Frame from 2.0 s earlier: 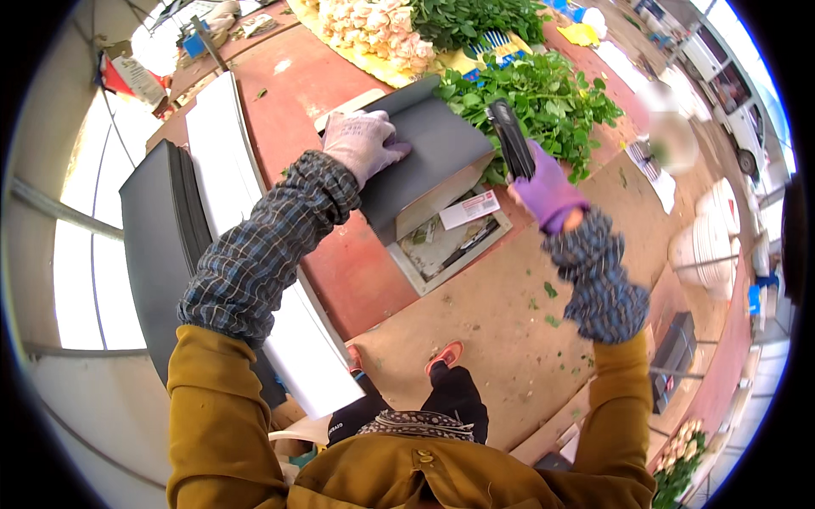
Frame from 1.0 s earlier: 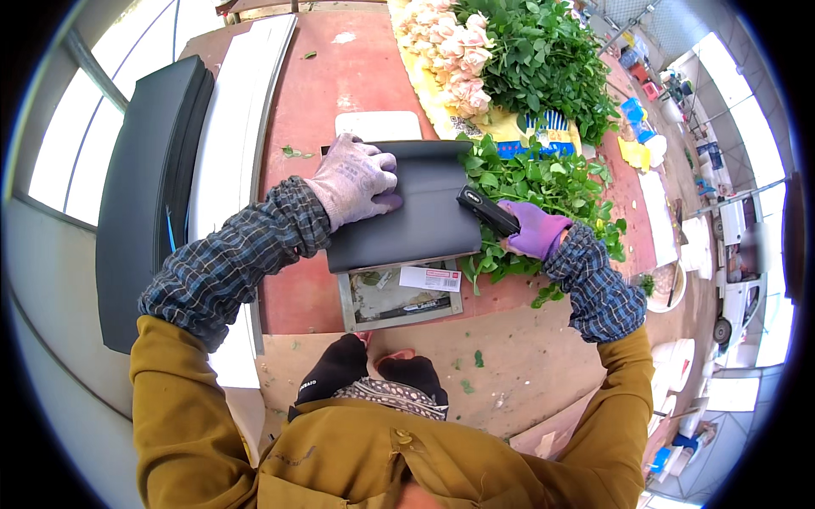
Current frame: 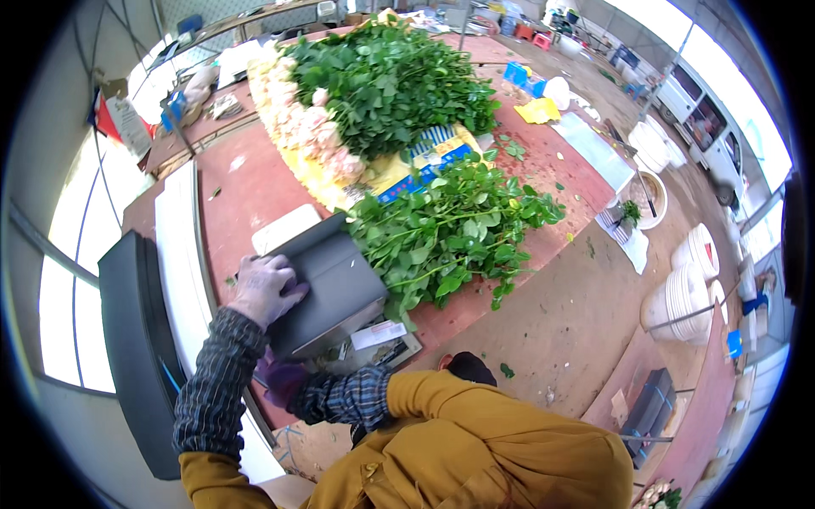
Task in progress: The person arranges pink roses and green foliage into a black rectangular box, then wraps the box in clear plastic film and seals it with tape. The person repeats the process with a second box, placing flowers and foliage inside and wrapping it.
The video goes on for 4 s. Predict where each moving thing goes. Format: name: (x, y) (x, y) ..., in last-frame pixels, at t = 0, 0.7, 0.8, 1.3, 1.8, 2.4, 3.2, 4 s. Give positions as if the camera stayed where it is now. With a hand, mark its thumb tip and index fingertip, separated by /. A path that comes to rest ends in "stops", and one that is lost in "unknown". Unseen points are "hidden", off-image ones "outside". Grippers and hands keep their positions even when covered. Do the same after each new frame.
yellow wrapping sheet: (537, 112) (537, 112) (536, 112) (538, 116) (510, 124) (417, 171) (440, 242) (428, 234)
left hand: (303, 290)/(288, 288) (275, 339)/(262, 332) (274, 339)/(258, 335) (292, 323)/(277, 321) (288, 323)/(277, 317) (351, 212)/(348, 204) (439, 244)/(412, 206) (431, 280)/(412, 234)
right hand: (268, 394)/(262, 362) (521, 136)/(526, 127) (519, 127)/(523, 122) (526, 133)/(527, 131) (509, 123)/(511, 119) (451, 195)/(448, 187) (428, 325)/(427, 302) (412, 324)/(406, 303)

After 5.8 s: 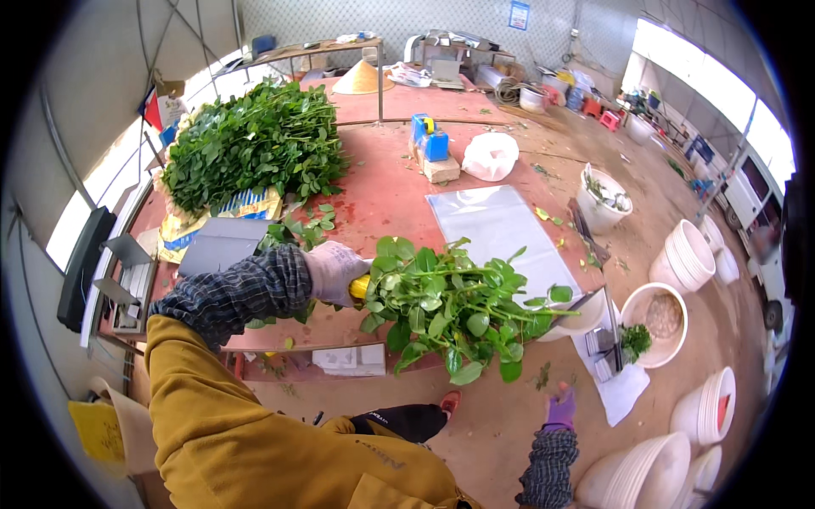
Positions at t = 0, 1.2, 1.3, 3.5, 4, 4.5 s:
leafy rose bunch in black paper sleeve: (274, 244) (467, 203) (468, 209) (480, 261) (488, 259) (511, 235)
yellow wrapping sheet: (359, 288) (509, 250) (501, 256) (572, 246) stops
long-handled stem cutter blade: (604, 286) (604, 286) hidden hidden hidden (621, 139)
left hand: (353, 305)/(361, 279) (503, 258)/(505, 235) (499, 260)/(501, 236) (561, 249)/(560, 245) (562, 251)/(563, 247) (566, 254)/(566, 235)
right hand: (548, 395)/(560, 386) (710, 233)/(701, 227) (708, 235)/(698, 226) unknown

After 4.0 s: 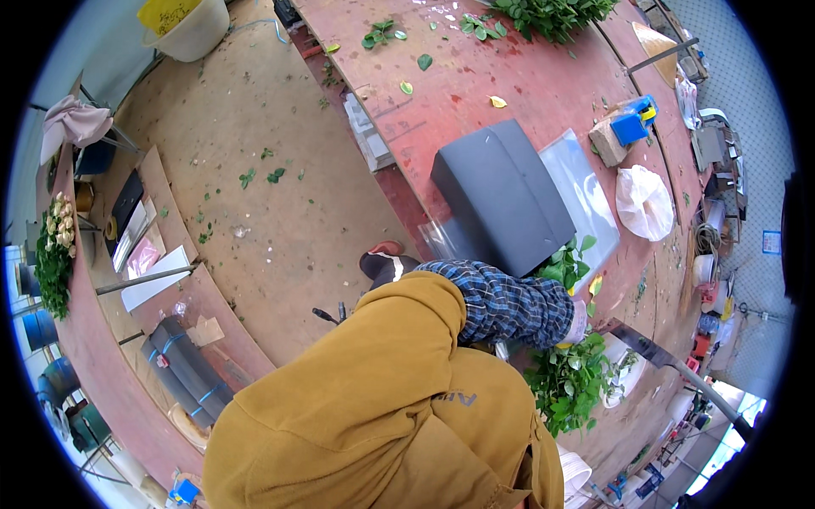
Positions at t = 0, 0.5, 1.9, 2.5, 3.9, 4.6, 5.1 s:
leafy rose bunch in black paper sleeve: (525, 227) (538, 231) (539, 216) (535, 216) (508, 218) (607, 284) (567, 320)
yellow wrapping sheet: (564, 344) (568, 343) (557, 295) (552, 253) (543, 265) (593, 302) (575, 266)
long-handled stem cutter blade: hidden (685, 390) (540, 409) (493, 345) hidden (620, 450) (620, 450)
left hand: (556, 329)/(561, 330) (551, 335)/(575, 329) (552, 296)/(559, 284) (542, 292)/(562, 278) (551, 295)/(556, 288) (589, 323)/(609, 302) (574, 321)/(608, 309)

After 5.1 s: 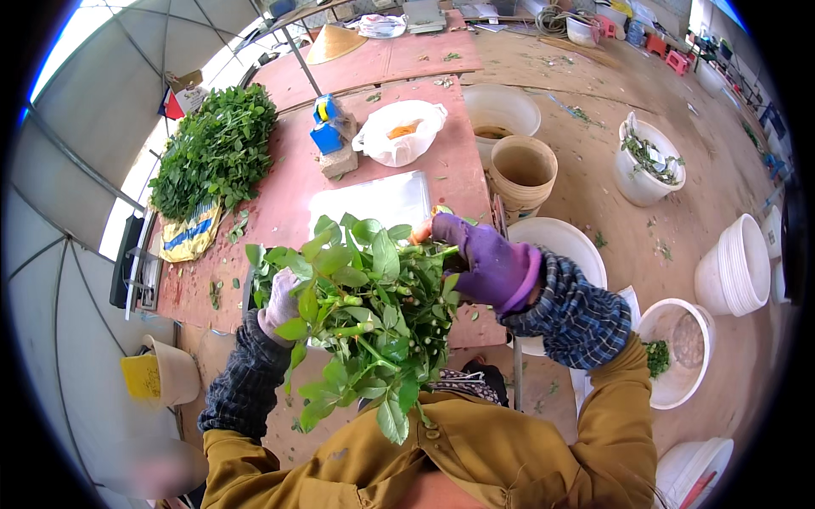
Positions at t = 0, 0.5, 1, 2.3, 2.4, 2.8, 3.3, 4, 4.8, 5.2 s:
leafy rose bunch in black paper sleeve: (312, 305) (280, 281) (288, 264) (377, 257) (373, 264) (404, 257) (400, 261) (293, 305) stops
yellow wrapping sheet: (333, 261) (324, 262) (371, 240) (439, 241) (429, 239) (456, 280) (428, 290) (369, 311) (290, 336) (290, 336)
clear plastic film sheet: (369, 223) (369, 223) (369, 223) (369, 223) (369, 223) (369, 223) (343, 316) (342, 338) (345, 351) (346, 353)
left hand: (339, 293)/(341, 255) (389, 273)/(380, 249) (393, 246)/(380, 220) (476, 262)/(481, 242) (479, 268)/(484, 245) (326, 354)/(317, 346) (336, 353)/(336, 350) (343, 373)/(346, 371) (308, 373)/(342, 374) (306, 377)/(337, 374)
right hand: (429, 278)/(414, 234) (356, 232)/(366, 218) (355, 332)/(355, 321) (532, 438)/(510, 428) (479, 338)/(481, 333) (430, 217)/(419, 211) (433, 218)/(429, 223) (355, 309)/(354, 303) (350, 399)/(355, 389) (349, 394)/(354, 391)

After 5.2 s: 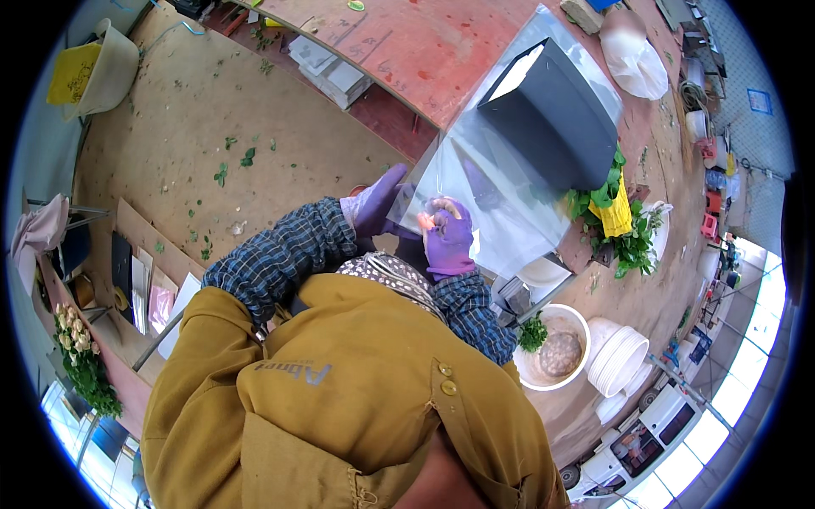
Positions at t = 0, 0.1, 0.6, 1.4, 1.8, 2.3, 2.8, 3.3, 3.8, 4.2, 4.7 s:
clear plastic film sheet: (490, 188) (490, 188) (490, 189) (491, 188) (504, 175) (494, 176) (486, 186) (491, 188) (493, 179) (502, 165) (530, 179)
left hand: (406, 177)/(434, 193) (407, 175)/(435, 191) (402, 166)/(435, 195) (393, 166)/(414, 183) (418, 199)/(453, 165) (447, 220)/(449, 212) (404, 205)/(404, 200) (421, 229)/(442, 213) (484, 132)/(493, 104) (497, 136)/(505, 125) (491, 156)/(504, 148)
right hand: (420, 220)/(433, 221) (419, 221)/(433, 222) (419, 222)/(432, 222) (431, 213)/(441, 207) (453, 204)/(457, 199) (456, 190)/(455, 197) (510, 154)/(501, 155) (520, 143)/(500, 138) (534, 136)/(516, 130) (538, 174)/(546, 160) (594, 244)/(600, 241)

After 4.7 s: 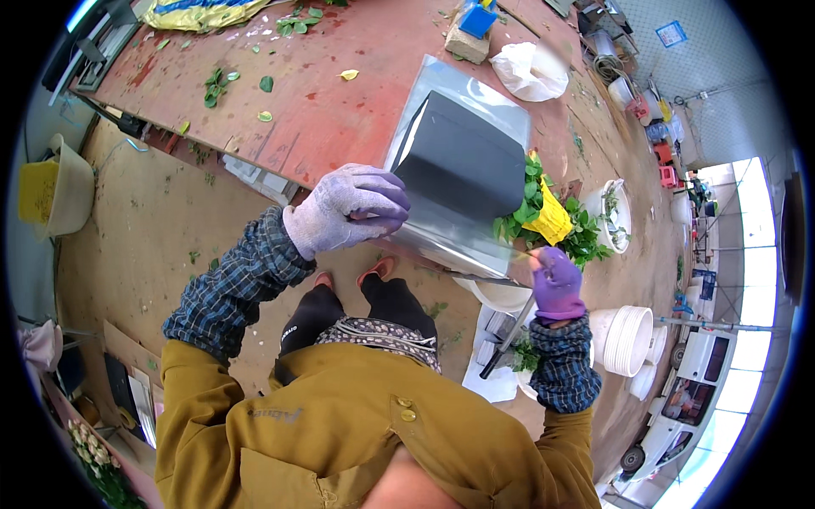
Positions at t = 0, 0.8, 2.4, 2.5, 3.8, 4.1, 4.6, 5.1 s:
leafy rose bunch in black paper sleeve: (486, 176) (486, 176) (486, 176) (486, 176) (468, 172) (461, 196) (457, 180) (466, 179)
yellow wrapping sheet: (549, 216) (549, 216) (549, 216) (549, 216) (552, 227) (550, 186) (557, 192) (549, 183)
clear plastic film sheet: (456, 223) (461, 156) (453, 140) (454, 143) (447, 161) (441, 168) (441, 148) (458, 108)
left hand: (394, 224)/(401, 214) (413, 116)/(402, 119) (412, 128)/(404, 131) (415, 130)/(407, 133) (380, 141)/(411, 163) (403, 119)/(414, 137) (409, 117)/(410, 107) (459, 71)/(459, 56)
right hand: (529, 258)/(533, 253) (535, 183)/(537, 191) (431, 69)/(430, 76) (448, 120)/(445, 119) (468, 136)/(462, 116) (460, 169)/(461, 130) (469, 172)/(473, 129) (460, 155)/(462, 118)

